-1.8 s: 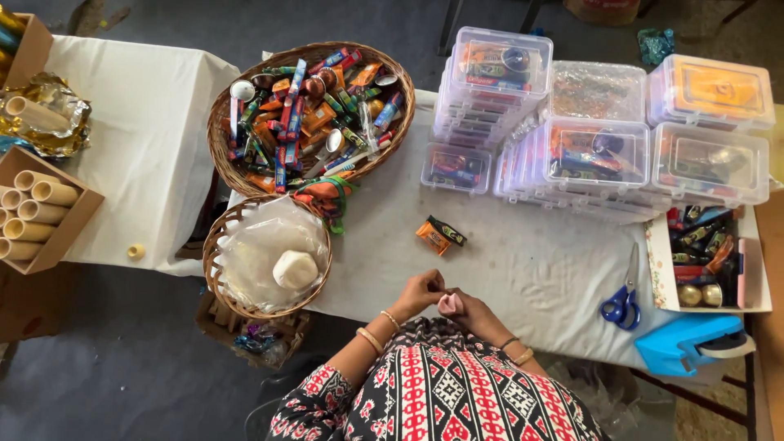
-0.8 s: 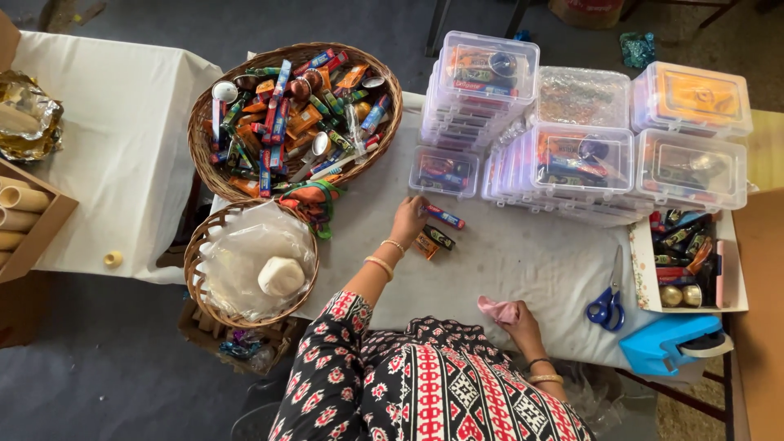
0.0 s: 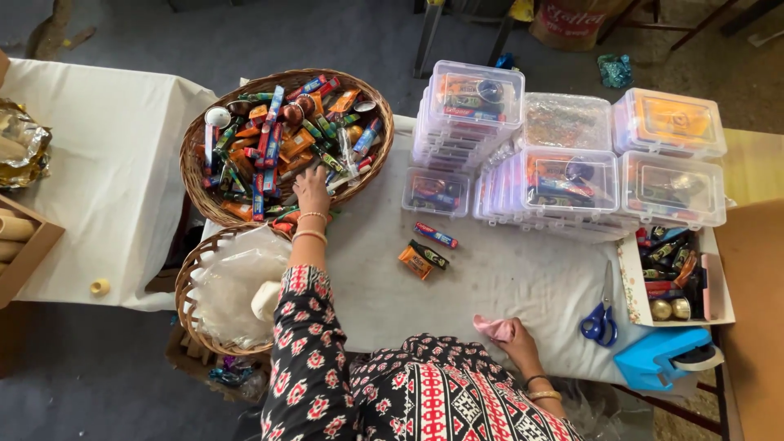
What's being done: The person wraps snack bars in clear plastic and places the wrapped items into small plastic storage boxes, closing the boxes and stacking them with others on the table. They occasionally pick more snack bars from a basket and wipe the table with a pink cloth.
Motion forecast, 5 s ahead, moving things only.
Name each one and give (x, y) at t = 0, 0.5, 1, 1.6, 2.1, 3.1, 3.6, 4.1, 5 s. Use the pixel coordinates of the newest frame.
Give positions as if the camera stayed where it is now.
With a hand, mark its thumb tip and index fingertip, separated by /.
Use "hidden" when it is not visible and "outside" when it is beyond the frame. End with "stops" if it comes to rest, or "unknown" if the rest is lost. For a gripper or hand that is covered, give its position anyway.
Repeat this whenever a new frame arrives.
pink cloth: (494, 328) (492, 321) (437, 331) (455, 337) (456, 341) (489, 338) (512, 299) (523, 301) (523, 301)
gold foil chocolate ball: hidden (389, 262) (437, 298) (437, 320) (437, 337) (458, 265) (451, 263) stops
white faceted block: (266, 300) (266, 300) (266, 300) (266, 300) (266, 300) (266, 300) (266, 300) (266, 300) (265, 268)
left hand: (320, 188)/(323, 173) (392, 256)/(396, 253) (423, 280)/(444, 287) (449, 309)/(456, 305) (444, 350)/(447, 337) (449, 289)/(457, 279) (310, 337)/(316, 328) (227, 315)/(210, 306) (213, 324)/(213, 315)
right hand: (490, 338)/(505, 324) (491, 318)/(489, 309) (440, 330)/(437, 304) (456, 333)/(456, 300) (457, 340)/(449, 332) (491, 345)/(499, 325) (510, 309)/(531, 286) (337, 296)/(330, 282) (254, 278)/(256, 258)

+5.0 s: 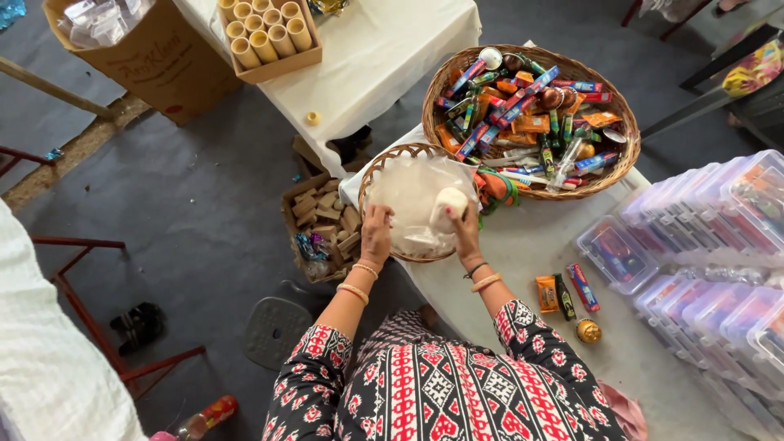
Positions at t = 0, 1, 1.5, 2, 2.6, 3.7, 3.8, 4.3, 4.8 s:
small clear plastic bag: (404, 214) (459, 227) (559, 290) (612, 342) (617, 359) (634, 372) (632, 372) (632, 371) (625, 368)
white faceted block: (450, 208) (425, 232) stops
left hand: (385, 217)/(391, 212) (417, 224)/(418, 219) (534, 277)/(533, 278) (588, 324)/(583, 323) (590, 325)/(582, 327) (620, 348)/(612, 350) (620, 348)/(614, 347) (621, 348)/(609, 347) (613, 352)/(613, 348)
right hand: (446, 210)/(452, 196) (473, 239)/(471, 217) (574, 315)/(572, 311) (618, 366)/(622, 367) (647, 394)/(652, 386) (676, 398)/(673, 387) (665, 395)/(663, 386) (660, 395)/(662, 385) (660, 391)/(651, 386)

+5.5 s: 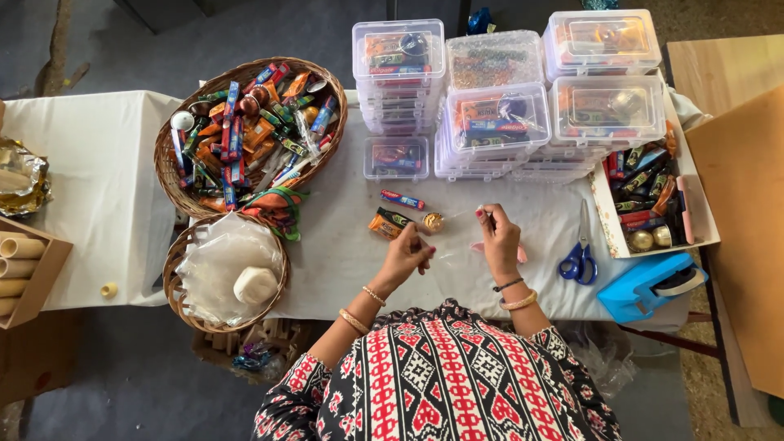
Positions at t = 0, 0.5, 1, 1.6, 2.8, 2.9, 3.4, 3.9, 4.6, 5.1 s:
small clear plastic bag: (456, 232) (458, 224) (417, 220) (423, 234) (410, 241) (409, 242) (404, 242) (399, 244) (390, 244) (390, 249)
left hand: (435, 252)/(431, 237) (436, 255)/(434, 233) (409, 229)/(409, 230) (403, 248)/(400, 250) (390, 254)/(388, 259) (390, 254)/(388, 259) (384, 254)/(382, 261) (381, 260)/(379, 267) (376, 260)/(375, 266) (371, 261)/(381, 266)
right hand: (478, 211)/(482, 214) (490, 199)/(493, 204) (475, 229)/(470, 218) (457, 248)/(457, 239) (446, 249)/(450, 248) (444, 251)/(448, 250) (438, 249)/(438, 252) (436, 253)/(441, 249) (427, 253)/(425, 251) (425, 245)/(396, 250)

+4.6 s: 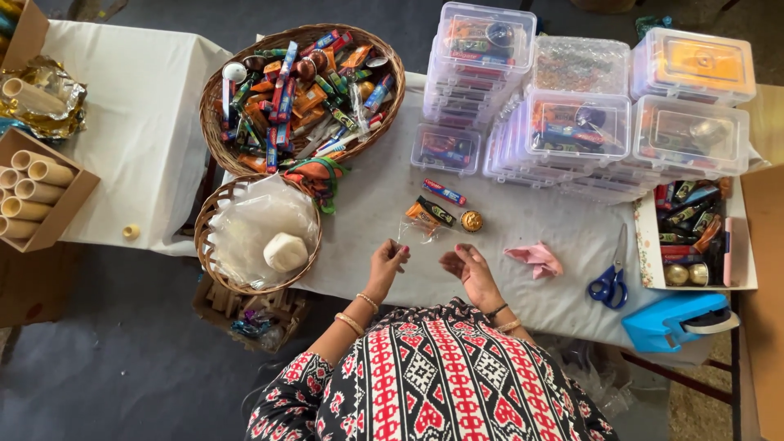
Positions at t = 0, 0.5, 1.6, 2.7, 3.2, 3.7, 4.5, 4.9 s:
red and blue snack bar: (445, 192) (445, 192) (445, 192) (453, 243) (450, 233) (452, 234) (408, 250) (424, 248)
small clear plastic bag: (423, 233) (424, 238) (416, 234) (407, 235) (407, 236) (409, 235) (406, 240) (414, 238)
left hand: (406, 246)/(403, 253) (401, 247)/(409, 254) (394, 267)/(406, 225) (390, 252)/(383, 226) (393, 253)/(385, 227) (394, 251)/(386, 226) (383, 247)/(391, 229) (392, 252)/(402, 231)
right hand: (461, 249)/(458, 247) (467, 240)/(431, 240) (465, 215)/(444, 234) (463, 258)/(465, 242) (460, 246)/(460, 228) (466, 246)/(467, 228) (432, 259)/(426, 247) (442, 251)/(444, 246)

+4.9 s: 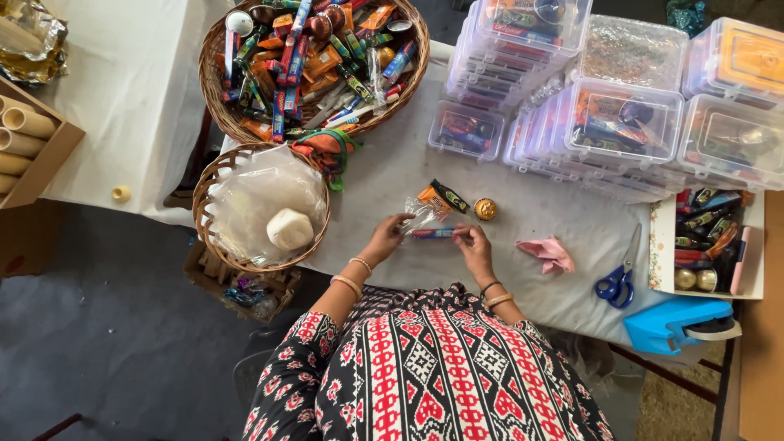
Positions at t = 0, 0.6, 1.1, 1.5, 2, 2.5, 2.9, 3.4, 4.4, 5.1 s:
red and blue snack bar: (434, 233) (424, 240) (414, 235) stops
black and green snack bar: (450, 196) (450, 196) (450, 196) (450, 196) (478, 191) (468, 230) (423, 226) (415, 221) stops
orange snack bar: (434, 201) (434, 201) (434, 201) (434, 201) (434, 201) (434, 201) (434, 201) (434, 201) (491, 222) (428, 210)
right hand: (452, 237)/(454, 232) (431, 251)/(430, 234) (435, 246)/(426, 233) (480, 198)/(476, 202) (468, 203)/(475, 187) (479, 227)/(478, 224) (445, 227)/(438, 222) (473, 210)/(465, 210) (500, 224)/(502, 219) (443, 219)/(444, 208)

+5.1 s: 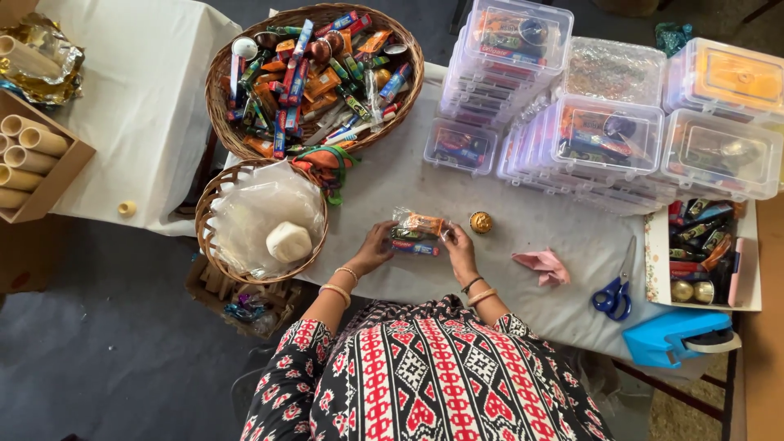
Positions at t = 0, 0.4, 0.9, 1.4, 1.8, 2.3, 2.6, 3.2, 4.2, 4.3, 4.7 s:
orange snack bar: (425, 224) (416, 222) (410, 218) stops
gold foil chocolate ball: (480, 222) (480, 222) (481, 224) (461, 230) (439, 223) stops
right hand: (440, 233)/(441, 223) (436, 235)/(432, 227) (463, 228)/(463, 222) (456, 241)/(468, 220) (442, 238)/(450, 218) (434, 231)/(442, 218) (431, 232)/(444, 218) (438, 228)/(442, 222) (433, 228)/(443, 224) (430, 228)/(442, 224) (460, 253)/(473, 243)

